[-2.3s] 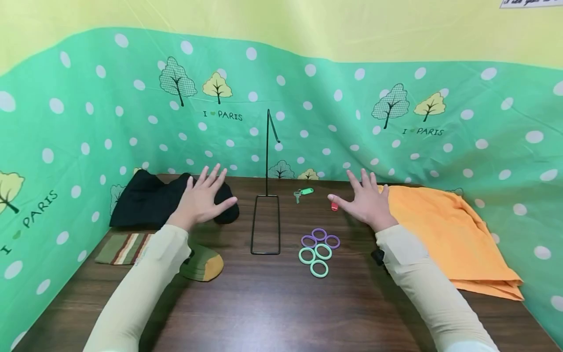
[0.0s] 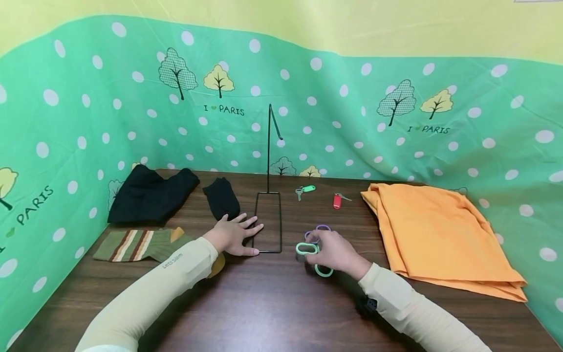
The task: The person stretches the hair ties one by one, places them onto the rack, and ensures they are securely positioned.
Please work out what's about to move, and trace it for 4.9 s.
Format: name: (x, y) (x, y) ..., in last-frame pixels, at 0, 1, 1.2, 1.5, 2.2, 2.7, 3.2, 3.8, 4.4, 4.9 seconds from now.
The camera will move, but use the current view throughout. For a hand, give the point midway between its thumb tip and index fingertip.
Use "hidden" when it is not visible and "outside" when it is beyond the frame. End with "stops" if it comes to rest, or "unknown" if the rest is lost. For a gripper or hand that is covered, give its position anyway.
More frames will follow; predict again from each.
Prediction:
mint green hair tie: (307, 248) (283, 152) (277, 134) (279, 126) stops
purple hair tie: (311, 237) (311, 237) (311, 237) (311, 237) (311, 237) (311, 237) (311, 237) (312, 236) (310, 226) (304, 201)
right hand: (316, 252) (296, 153) (291, 136) (288, 125) (314, 165) (321, 200) (320, 230) (322, 240) (318, 231) (313, 206)

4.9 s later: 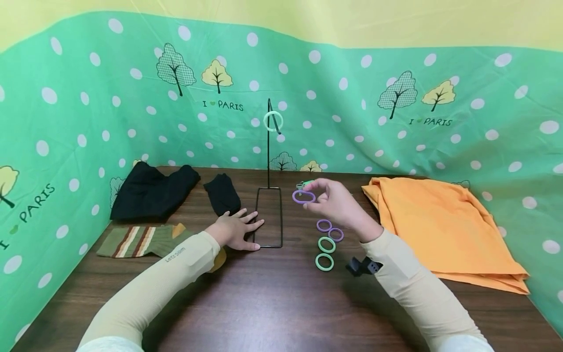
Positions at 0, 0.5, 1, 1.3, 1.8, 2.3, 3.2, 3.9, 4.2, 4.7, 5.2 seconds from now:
purple hair tie: (304, 197) (291, 165) (280, 130) (278, 126) (273, 124) stops
right hand: (312, 201) (301, 171) (289, 132) (285, 128) (291, 137) (303, 161) (325, 194) (332, 213) (331, 219) (331, 228) (329, 226)

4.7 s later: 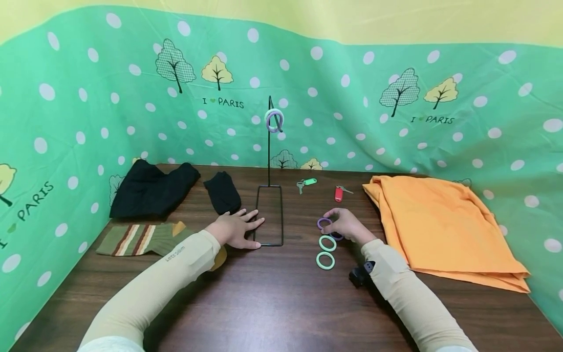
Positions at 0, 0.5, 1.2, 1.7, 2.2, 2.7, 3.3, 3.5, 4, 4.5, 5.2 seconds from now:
purple hair tie: (325, 223) (322, 221) (304, 208) (293, 172) (282, 134) (274, 125) stops
right hand: (332, 226) (330, 225) (311, 211) (299, 175) (290, 134) (287, 127) (303, 155) (310, 167) (323, 193) (338, 214) (347, 236)

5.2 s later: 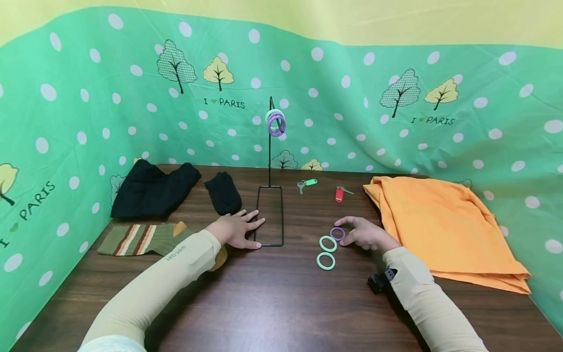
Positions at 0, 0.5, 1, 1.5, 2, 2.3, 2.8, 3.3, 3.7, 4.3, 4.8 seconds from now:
purple hair tie: (338, 234) (338, 229) (323, 214) (306, 199) (292, 152) (284, 135) (279, 129) stops
right hand: (347, 236) (347, 232) (333, 218) (315, 201) (300, 155) (293, 138) (289, 131) (297, 141) (306, 161) (319, 184) (329, 206)

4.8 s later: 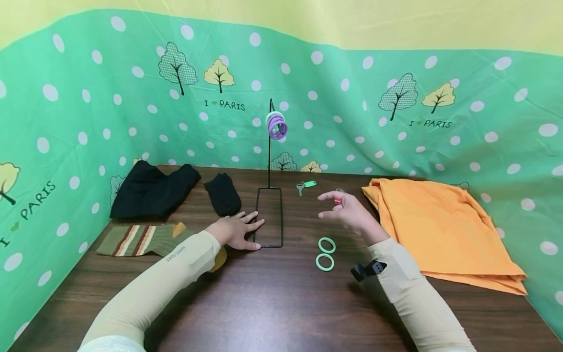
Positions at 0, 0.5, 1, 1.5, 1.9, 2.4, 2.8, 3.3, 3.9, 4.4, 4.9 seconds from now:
mint green hair tie: (326, 244) (326, 244) (326, 244) (326, 243) (317, 236) (306, 226) (303, 209) (291, 172) (285, 133) (281, 135) (278, 133)
right hand: (328, 207) (335, 229) (336, 247) (336, 247) (327, 241) (316, 230) (311, 212) (301, 175) (294, 136) (292, 136) (296, 147)

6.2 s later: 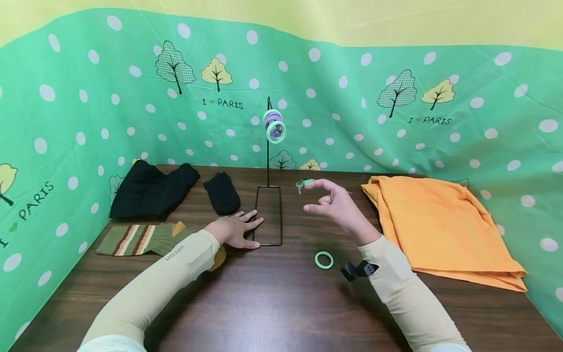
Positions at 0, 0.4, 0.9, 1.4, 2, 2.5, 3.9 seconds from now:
mint green hair tie: (324, 260) (324, 260) (324, 260) (324, 260) (321, 258) (311, 234) hidden
right hand: (314, 199) (316, 211) (324, 235) (333, 259) (332, 261) (322, 237) unknown

